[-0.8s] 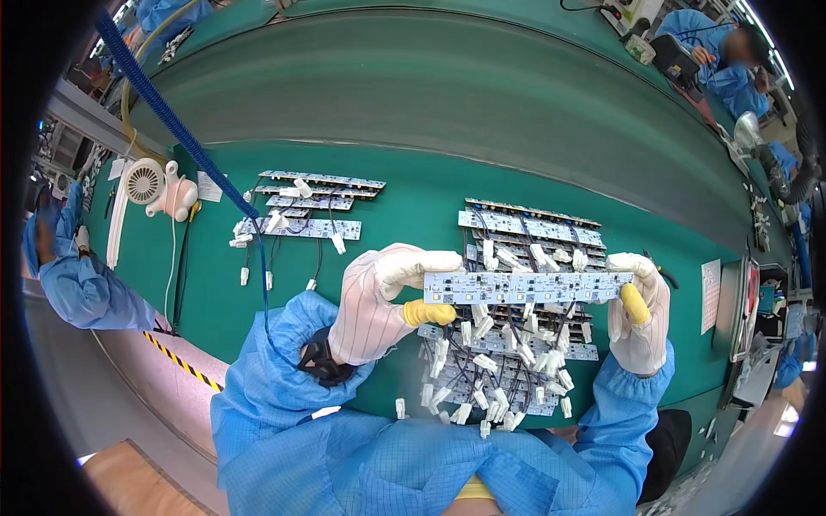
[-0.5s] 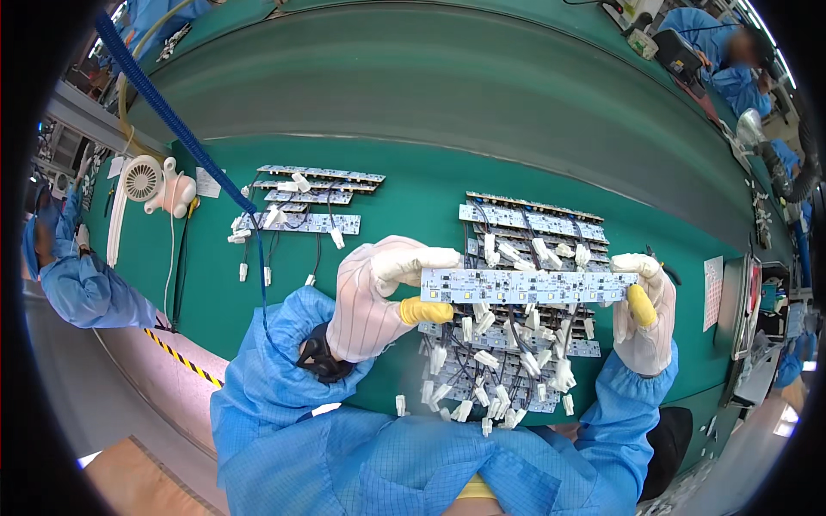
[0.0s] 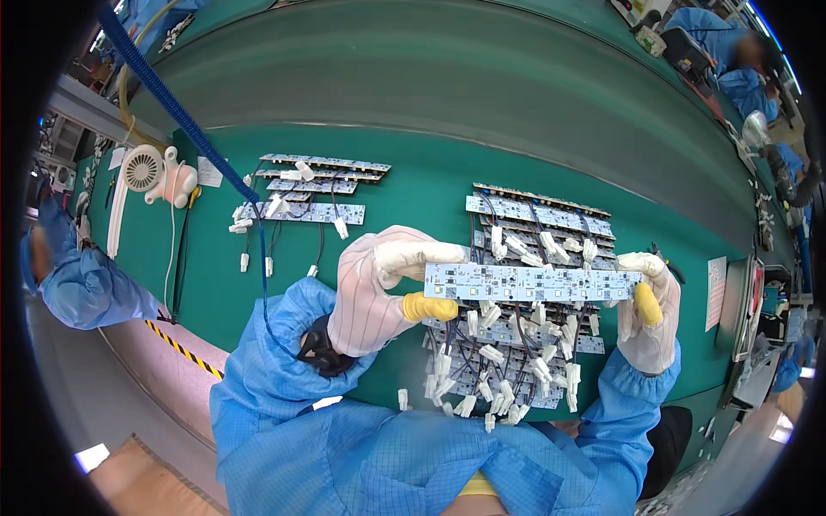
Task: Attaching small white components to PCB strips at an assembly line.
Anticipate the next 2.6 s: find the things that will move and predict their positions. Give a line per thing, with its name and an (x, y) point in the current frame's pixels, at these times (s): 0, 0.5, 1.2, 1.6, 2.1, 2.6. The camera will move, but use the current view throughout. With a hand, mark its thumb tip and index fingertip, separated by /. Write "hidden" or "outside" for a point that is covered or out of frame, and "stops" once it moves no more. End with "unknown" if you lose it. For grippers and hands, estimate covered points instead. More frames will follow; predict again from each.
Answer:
left hand: (459, 316)/(452, 254) (459, 329)/(455, 261) (443, 307)/(439, 251) (439, 290)/(434, 235) (417, 262)/(413, 214) (413, 230)/(413, 206)
right hand: (646, 294)/(628, 261) (637, 292)/(634, 260) (640, 304)/(630, 266) (636, 304)/(624, 271) (621, 314)/(615, 276) (635, 318)/(614, 268)

